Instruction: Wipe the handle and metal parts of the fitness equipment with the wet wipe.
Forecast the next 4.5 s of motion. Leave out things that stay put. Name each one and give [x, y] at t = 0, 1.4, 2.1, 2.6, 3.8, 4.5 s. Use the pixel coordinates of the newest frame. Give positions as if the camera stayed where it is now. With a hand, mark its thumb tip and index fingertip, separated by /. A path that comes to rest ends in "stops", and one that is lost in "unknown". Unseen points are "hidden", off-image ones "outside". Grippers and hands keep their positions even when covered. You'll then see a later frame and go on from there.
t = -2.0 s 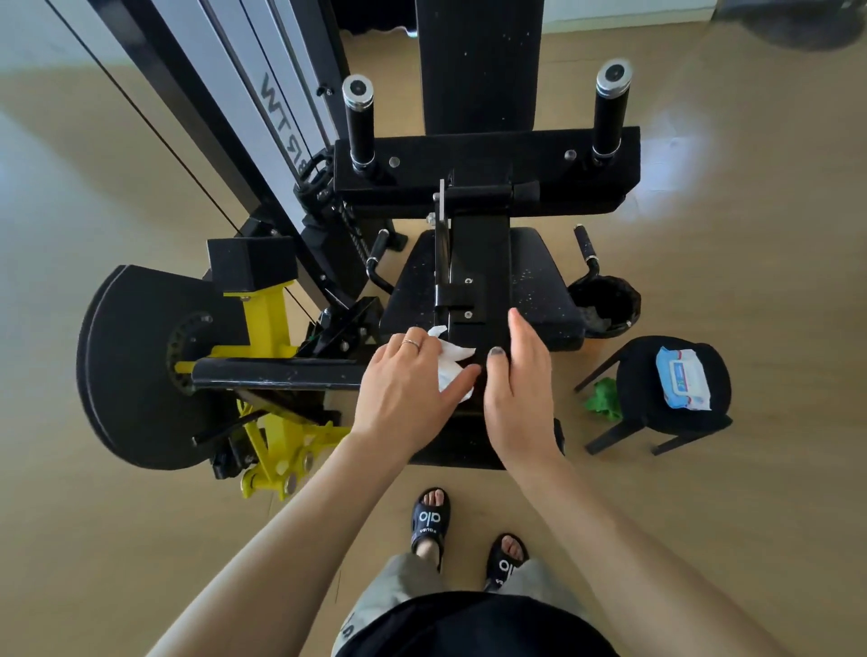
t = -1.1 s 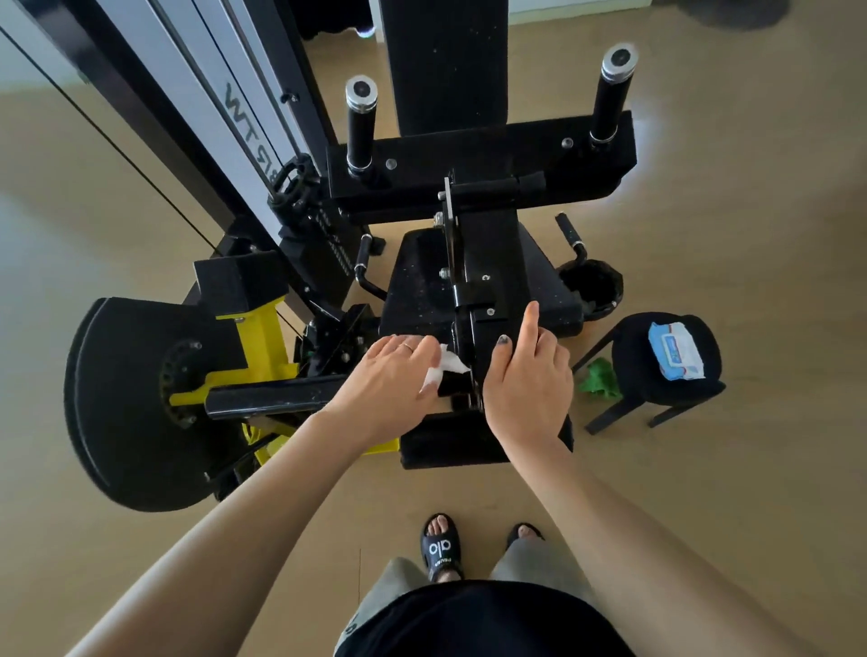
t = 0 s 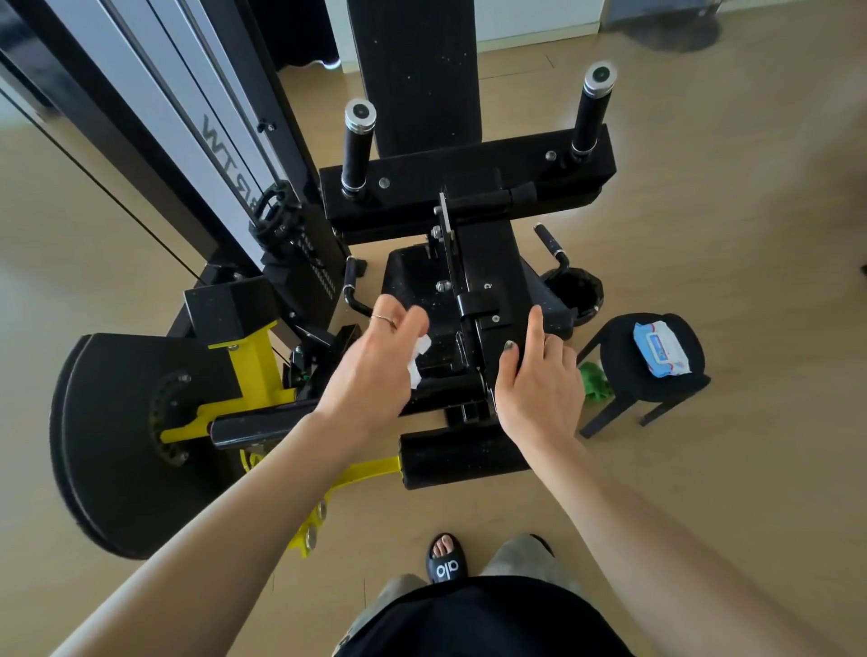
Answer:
white wet wipe: [416, 360] [452, 398] [443, 397] [446, 375] [438, 397] [423, 393]
left hand: [392, 366]/[419, 338] [478, 416]/[446, 389] [456, 420]/[437, 390] [441, 378]/[433, 378] [482, 404]/[446, 392] [398, 414]/[402, 394]

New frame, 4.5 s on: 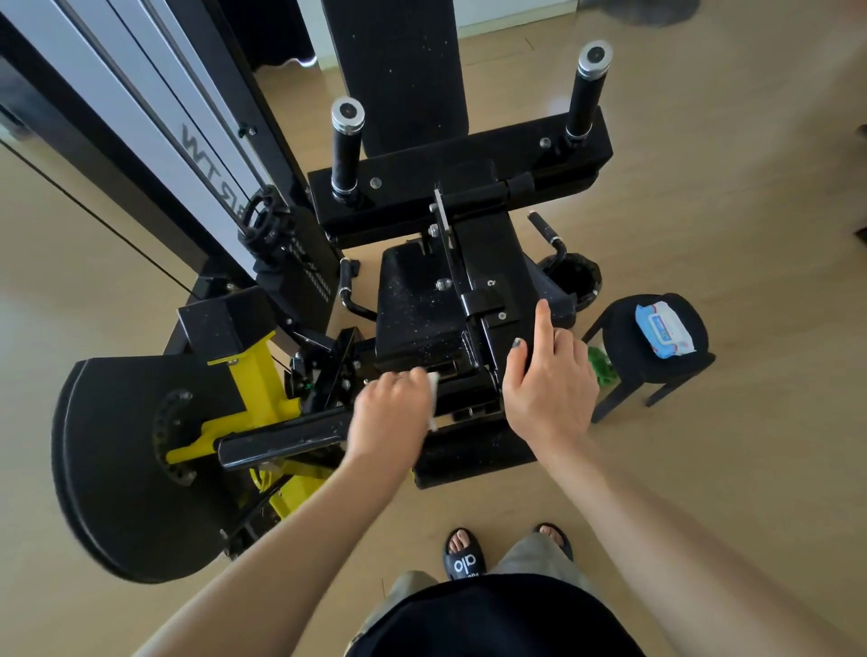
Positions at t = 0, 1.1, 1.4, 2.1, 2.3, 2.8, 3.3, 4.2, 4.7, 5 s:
white wet wipe: [432, 397] [279, 441] [350, 425] [306, 435] [242, 439] [254, 469] [267, 469] [291, 468] [210, 450] [283, 412]
left hand: [408, 420]/[411, 399] [301, 449]/[274, 426] [359, 433]/[336, 405] [316, 439]/[295, 412] [262, 436]/[261, 430] [258, 464]/[265, 462] [257, 457]/[288, 431] [271, 460]/[291, 442] [223, 463]/[236, 448] [270, 401]/[273, 434]
right hand: [524, 340]/[550, 305] [526, 342]/[549, 306] [396, 370]/[398, 326] [326, 393]/[347, 413] [325, 393]/[343, 411] [324, 403]/[340, 410] [328, 402]/[341, 406] [326, 401]/[339, 411] [323, 404]/[338, 413] [318, 410]/[335, 414]

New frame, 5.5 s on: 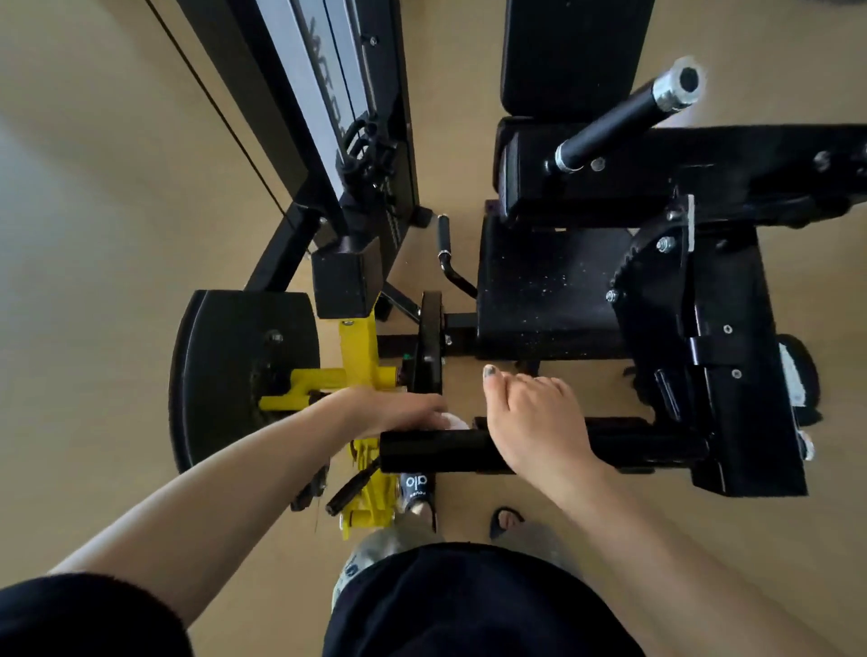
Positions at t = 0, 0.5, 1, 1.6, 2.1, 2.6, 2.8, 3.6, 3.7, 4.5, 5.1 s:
white wet wipe: [452, 421] [423, 366] [418, 363] [424, 332] [419, 319] [424, 296] [422, 311] [428, 300] [430, 302] [427, 335] [426, 376]
left hand: [448, 405]/[439, 431] [437, 381]/[451, 370] [405, 373]/[396, 351] [404, 336]/[409, 337] [402, 337]/[409, 332] [405, 337]/[412, 335] [405, 342]/[414, 337] [405, 336]/[415, 339] [404, 338]/[414, 340] [401, 341]/[409, 341] [412, 342]/[415, 345]
right hand: [496, 372]/[493, 397] [427, 364]/[429, 356] [411, 377]/[403, 367] [430, 349]/[435, 357] [417, 325]/[420, 321] [418, 301]/[426, 297] [418, 319]/[421, 311] [421, 308]/[432, 307] [422, 310]/[437, 307] [423, 337]/[436, 330] [419, 385]/[429, 376]

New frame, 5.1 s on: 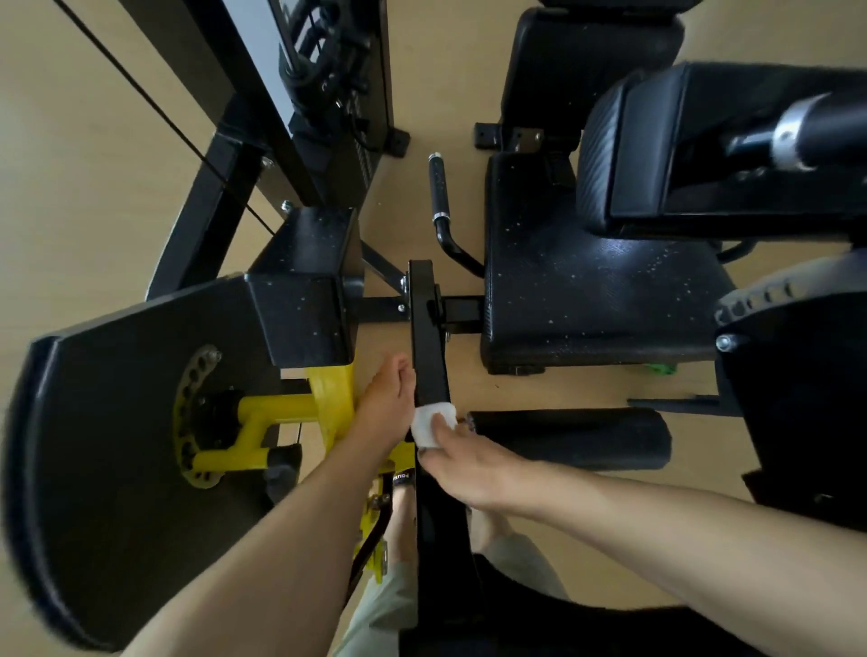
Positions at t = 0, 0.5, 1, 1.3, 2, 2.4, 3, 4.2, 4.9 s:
white wet wipe: [432, 424] [461, 596] [377, 292] [265, 276] [250, 262] [280, 218] [334, 204] [306, 238] [276, 328]
left hand: [408, 364]/[410, 363] [417, 410]/[418, 406] [253, 340]/[253, 315] [222, 302]/[265, 284] [209, 279]/[257, 299] [224, 259]/[247, 281] [242, 258]/[254, 278] [254, 264]/[262, 273] [230, 275]/[266, 299]
right hand: [426, 448]/[434, 417] [446, 569]/[516, 585] [360, 299]/[355, 285] [278, 320]/[284, 260] [262, 290]/[268, 262] [271, 221]/[295, 217] [329, 211]/[332, 233] [302, 282]/[311, 244] [330, 365]/[275, 322]

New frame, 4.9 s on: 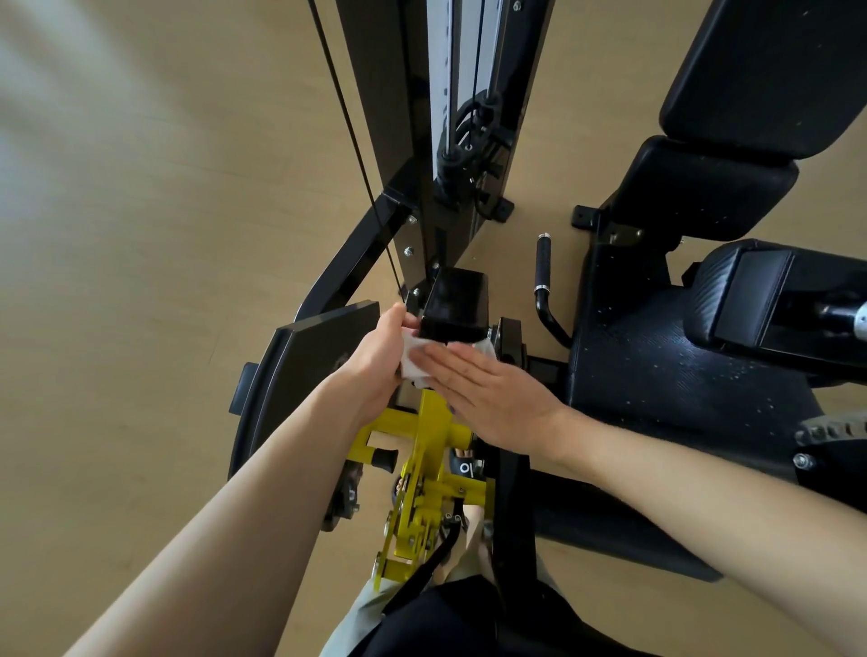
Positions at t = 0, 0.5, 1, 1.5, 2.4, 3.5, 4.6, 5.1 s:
white wet wipe: [427, 358] [428, 369] [440, 301] [490, 275] hidden [470, 272] [608, 508] outside
left hand: [406, 313]/[425, 335] [412, 307]/[420, 320] [425, 288]/[411, 302] [423, 302]/[420, 313] [424, 303]/[427, 319] [423, 308]/[424, 322] [661, 470]/[626, 437] outside
right hand: [456, 395]/[430, 353] [469, 390]/[428, 359] [459, 301]/[450, 288] [493, 283]/[481, 301] [453, 304]/[436, 324] [479, 266]/[458, 278] [632, 470]/[592, 436] outside

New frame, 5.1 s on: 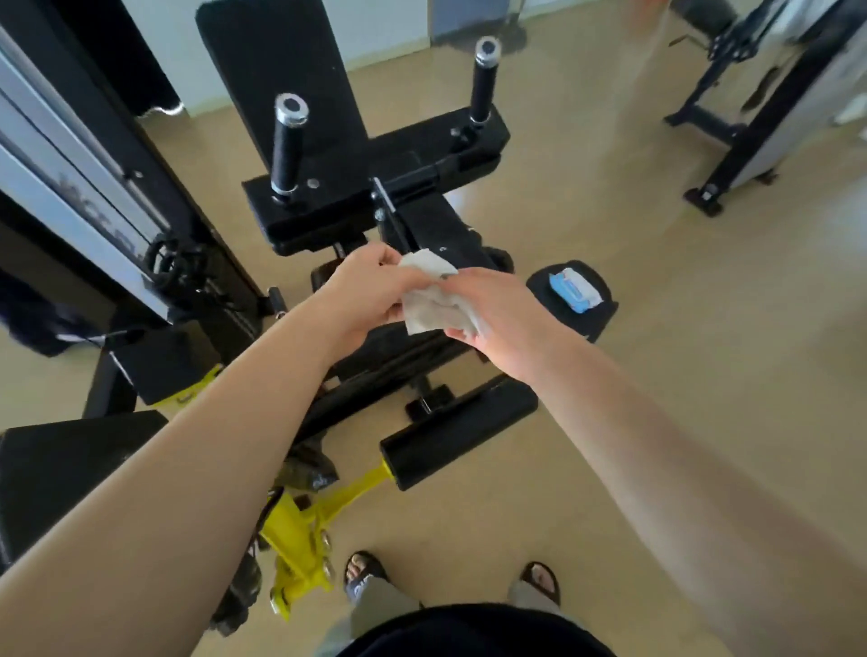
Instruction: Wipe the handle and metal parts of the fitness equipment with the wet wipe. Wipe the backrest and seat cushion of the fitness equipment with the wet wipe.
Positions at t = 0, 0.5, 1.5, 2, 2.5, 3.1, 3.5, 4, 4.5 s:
white wet wipe: [433, 295] [666, 289] [673, 153] [647, 114] [569, 92] [550, 99] [519, 136] [487, 149] [455, 99]
left hand: [434, 280]/[408, 277] [655, 276]/[647, 264] [656, 151]/[658, 147] [639, 111]/[632, 109] [545, 94]/[530, 97] [562, 119]/[558, 121] [493, 84]/[486, 93] [465, 104]/[466, 118] [469, 105]/[466, 118]
right hand: [440, 286]/[436, 279] [674, 265]/[649, 269] [678, 149]/[672, 146] [652, 101]/[627, 115] [572, 82]/[557, 90] [549, 85]/[537, 104] [519, 129]/[513, 141] [492, 141]/[488, 157] [458, 97]/[466, 104]

